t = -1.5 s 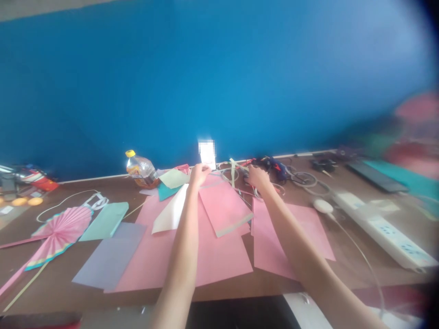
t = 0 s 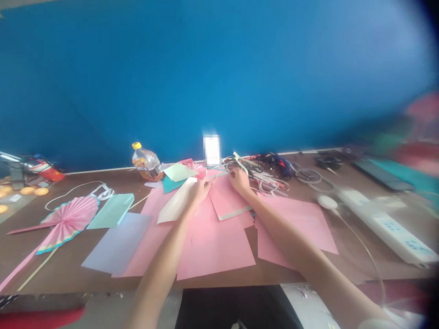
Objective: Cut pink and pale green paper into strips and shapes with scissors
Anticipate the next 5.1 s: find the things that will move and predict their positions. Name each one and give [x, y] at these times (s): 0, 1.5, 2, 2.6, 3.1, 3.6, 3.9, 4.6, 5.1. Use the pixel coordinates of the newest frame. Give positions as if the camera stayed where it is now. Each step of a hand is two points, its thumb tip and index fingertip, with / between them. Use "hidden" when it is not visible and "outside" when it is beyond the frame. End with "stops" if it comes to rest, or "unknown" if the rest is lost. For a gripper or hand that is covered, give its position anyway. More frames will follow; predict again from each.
pink paper sheet with pale green border: [228, 196] [233, 210] stops
pale green paper strip: [219, 175] [221, 182] [218, 182] [217, 180] [220, 182] [222, 183] [223, 184] stops
right hand: [233, 175]/[230, 176] [234, 178]/[229, 179] [228, 174]/[225, 177] [226, 179]/[226, 181] [231, 172]/[231, 174] [237, 169]/[234, 161] [231, 175]/[220, 171] [232, 175]/[237, 179] [238, 184]/[240, 186]

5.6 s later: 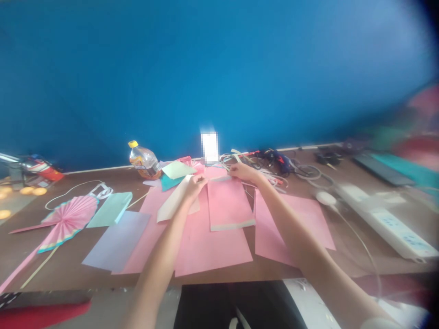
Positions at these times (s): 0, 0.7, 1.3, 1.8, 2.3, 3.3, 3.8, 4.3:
right hand: [229, 174]/[233, 177] [225, 171]/[228, 176] [229, 169]/[231, 172] [223, 168]/[227, 173] [228, 167]/[232, 172] [217, 178]/[217, 181] [224, 178]/[228, 180] [229, 176]/[233, 178]

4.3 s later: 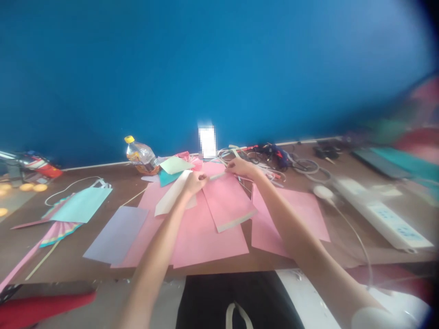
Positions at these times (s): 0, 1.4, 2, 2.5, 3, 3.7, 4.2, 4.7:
left hand: [208, 180]/[206, 183] [204, 183]/[200, 187] [204, 182]/[202, 186] [204, 183]/[202, 187] [204, 183]/[202, 187] [204, 184]/[203, 186] [205, 184]/[214, 177] [214, 182]/[212, 176]

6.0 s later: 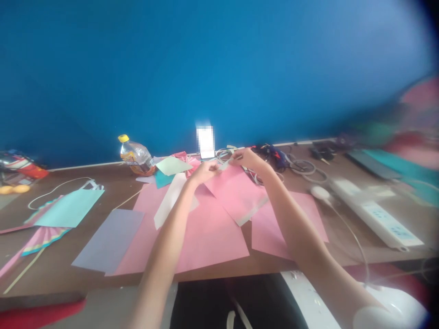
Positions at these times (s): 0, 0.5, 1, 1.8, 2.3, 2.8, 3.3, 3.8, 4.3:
pink paper sheet with pale green border: [237, 192] [233, 190] [236, 187] [235, 193] [219, 196] [212, 201] [213, 200] [213, 203] [217, 194]
pale green paper strip: [224, 165] [221, 163] [222, 162] [217, 169] [201, 174] [193, 179] [191, 182] [192, 182] [194, 177]
left hand: [224, 172]/[219, 174] [227, 168]/[226, 169] [220, 167]/[217, 172] [199, 154]/[211, 165] [216, 172]/[213, 171] [207, 176]/[207, 167] [209, 176]/[211, 166] [209, 177]/[212, 167] [211, 170]/[207, 161]
right hand: [229, 163]/[231, 163] [233, 155]/[232, 151] [233, 155]/[234, 147] [231, 166]/[230, 159] [229, 156]/[229, 159] [247, 166]/[243, 164] [243, 167]/[241, 162] [253, 156]/[250, 156] [241, 161]/[237, 159]

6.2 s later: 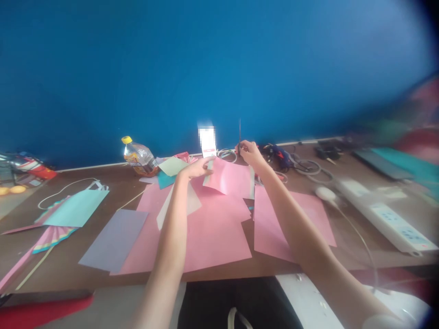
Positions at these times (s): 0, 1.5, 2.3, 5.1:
dark-handled scissors: [240, 142] [229, 152] [233, 156] hidden
left hand: [215, 172]/[217, 157] [213, 157]/[215, 155] [213, 159]/[213, 152] unknown
right hand: [238, 148]/[236, 150] [231, 159]/[237, 158] [241, 165]/[236, 159] unknown

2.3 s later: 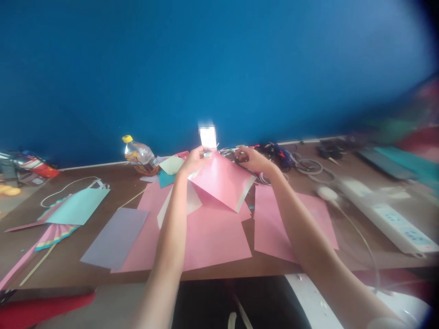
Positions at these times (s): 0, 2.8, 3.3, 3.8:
dark-handled scissors: [233, 155] hidden [240, 143] [238, 148]

